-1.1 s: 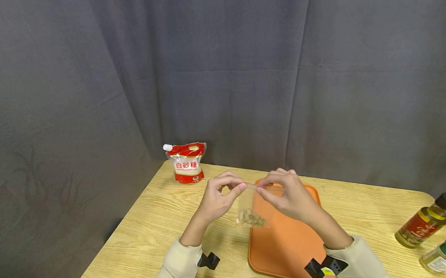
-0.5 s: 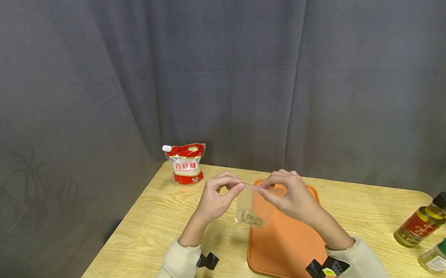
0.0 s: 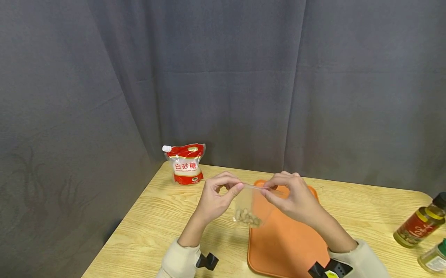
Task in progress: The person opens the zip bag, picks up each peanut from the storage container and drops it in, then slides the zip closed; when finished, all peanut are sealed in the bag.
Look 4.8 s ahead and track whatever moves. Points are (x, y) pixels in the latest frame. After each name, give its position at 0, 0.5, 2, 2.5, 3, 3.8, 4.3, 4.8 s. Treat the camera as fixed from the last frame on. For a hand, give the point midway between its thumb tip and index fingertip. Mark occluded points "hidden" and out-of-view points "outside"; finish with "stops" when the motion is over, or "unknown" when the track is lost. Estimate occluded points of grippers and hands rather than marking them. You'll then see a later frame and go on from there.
clear zip bag with peanuts: (251, 207) (252, 205) (254, 204) (252, 207) (254, 205) (265, 204) (241, 223) (229, 231)
left hand: (243, 184) (243, 183) (242, 182) (247, 186) (246, 183) (247, 182) (225, 205) (216, 205)
right hand: (260, 190) (264, 189) (275, 191) (255, 188) (253, 188) (280, 191) (257, 212) (243, 206)

